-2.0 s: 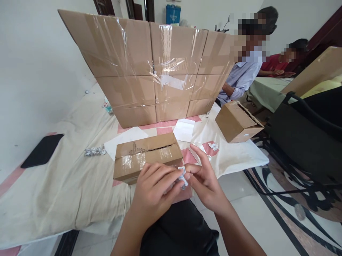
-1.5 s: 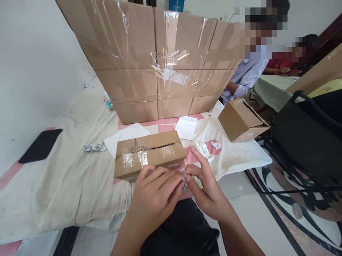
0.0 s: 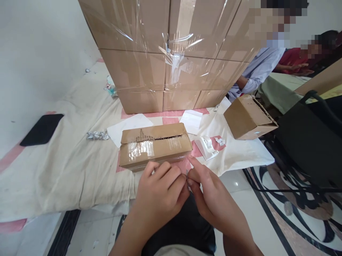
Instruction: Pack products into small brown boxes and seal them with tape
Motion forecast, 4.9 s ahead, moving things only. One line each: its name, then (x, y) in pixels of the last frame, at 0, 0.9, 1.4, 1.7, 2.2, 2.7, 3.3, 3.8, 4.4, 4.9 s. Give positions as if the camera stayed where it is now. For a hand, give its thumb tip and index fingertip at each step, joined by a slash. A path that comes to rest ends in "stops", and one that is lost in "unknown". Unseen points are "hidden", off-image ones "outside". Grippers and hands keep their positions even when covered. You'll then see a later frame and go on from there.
strip of small white labels: hidden (182, 185) (183, 186) (182, 188) (180, 193) (180, 194) (183, 196) (187, 193) (220, 138) (215, 137)
left hand: (183, 178)/(181, 185) (178, 183)/(178, 186) (177, 180)/(176, 187) (176, 179)/(177, 186) (173, 179)/(173, 187) (171, 178)/(171, 186) (170, 176)/(170, 183) (167, 171)/(167, 177) (166, 171)/(167, 177) (168, 169)/(170, 174)
right hand: (193, 180)/(186, 157) (189, 185)/(184, 160) (189, 185)/(183, 161) (190, 185)/(183, 162) (187, 185)/(178, 166) (187, 187)/(178, 167) (188, 188)/(179, 169) (194, 186)/(185, 168) (224, 132)/(224, 130) (215, 132)/(215, 134)

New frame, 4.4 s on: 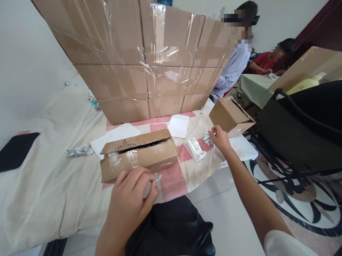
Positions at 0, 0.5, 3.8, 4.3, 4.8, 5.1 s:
small white sticker: (159, 177) (161, 176) hidden hidden (178, 164) (187, 155)
small black-bordered label: hidden hidden (191, 125) (181, 126) (182, 128) (182, 129)
right hand: (209, 132)/(210, 131) (202, 133)/(203, 135) (195, 126)/(192, 122) (186, 128)/(179, 124) (189, 120)/(186, 123) (187, 144)/(190, 157)

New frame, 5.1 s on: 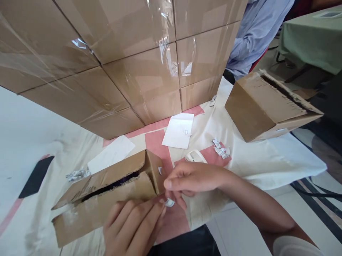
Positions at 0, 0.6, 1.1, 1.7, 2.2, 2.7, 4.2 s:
small brown box with taped flaps: (110, 196) (111, 188) (102, 193) (98, 192) (97, 191) (99, 189) (99, 192)
small white sticker: (169, 203) (166, 169) hidden hidden hidden hidden hidden
left hand: (156, 204)/(159, 206) (145, 198)/(125, 174) (140, 214)/(127, 182) (140, 219)/(131, 183) (135, 220)/(132, 187) (134, 218)/(134, 186) (135, 219)/(136, 189)
right hand: (164, 189)/(175, 207) (169, 169)/(171, 174) (160, 186)/(156, 190) (157, 183)/(155, 190) (149, 184)/(154, 176) (149, 181)/(155, 171) (150, 190)/(154, 176)

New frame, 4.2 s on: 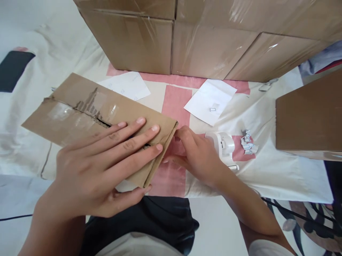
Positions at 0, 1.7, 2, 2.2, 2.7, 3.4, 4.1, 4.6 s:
small brown box with taped flaps: (102, 128) hidden (95, 144) (109, 142) (117, 137) (117, 134) (120, 132) (120, 133)
left hand: (145, 176)/(159, 146) (45, 138)/(16, 113) (27, 84)/(38, 63) (32, 80)/(63, 79) (43, 89)/(57, 100) (50, 81)/(68, 88) (69, 85)/(68, 65) (66, 86)/(73, 73)

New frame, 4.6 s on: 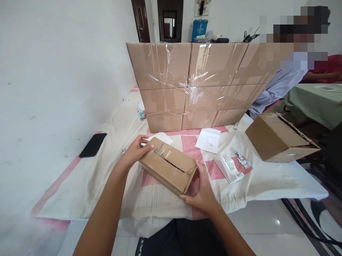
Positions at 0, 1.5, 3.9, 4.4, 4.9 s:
small brown box with taped flaps: (168, 166) (313, 187) (287, 143) stops
small brown box with notched side flaps: hidden hidden (137, 95) (94, 104) (179, 152)
pink and teal wet wipes pack: (141, 111) hidden hidden hidden (162, 187)
left hand: (156, 145)/(149, 140) (164, 151)/(165, 150) unknown
right hand: (180, 194)/(195, 161) (325, 213)/outside (127, 106)/(129, 106) (99, 127)/(98, 130) (190, 178)/(199, 179)

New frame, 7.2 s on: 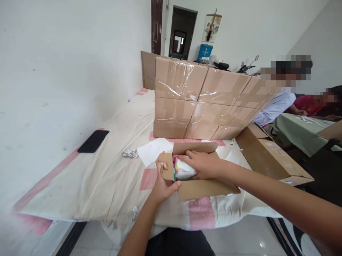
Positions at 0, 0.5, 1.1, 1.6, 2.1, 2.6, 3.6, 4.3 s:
small brown box with notched side flaps: (197, 172) (194, 169) (196, 166) (193, 167) (191, 167) (196, 164) (188, 165) (188, 165)
pink and teal wet wipes pack: (184, 169) (188, 169) (197, 165) hidden hidden hidden hidden hidden
left hand: (179, 179)/(166, 169) (176, 172)/(165, 170) (177, 177)/(173, 149) (171, 166)/(177, 161) (169, 164)/(178, 160) (192, 175)/(187, 157) (228, 194)/(230, 175) (228, 193)/(230, 174)
right hand: (192, 177)/(177, 158) (193, 170)/(186, 160) (224, 160)/(214, 153) (219, 165)/(212, 164) (218, 163)/(209, 164) (239, 175)/(232, 175) (241, 188)/(251, 202) (238, 201)/(242, 212)

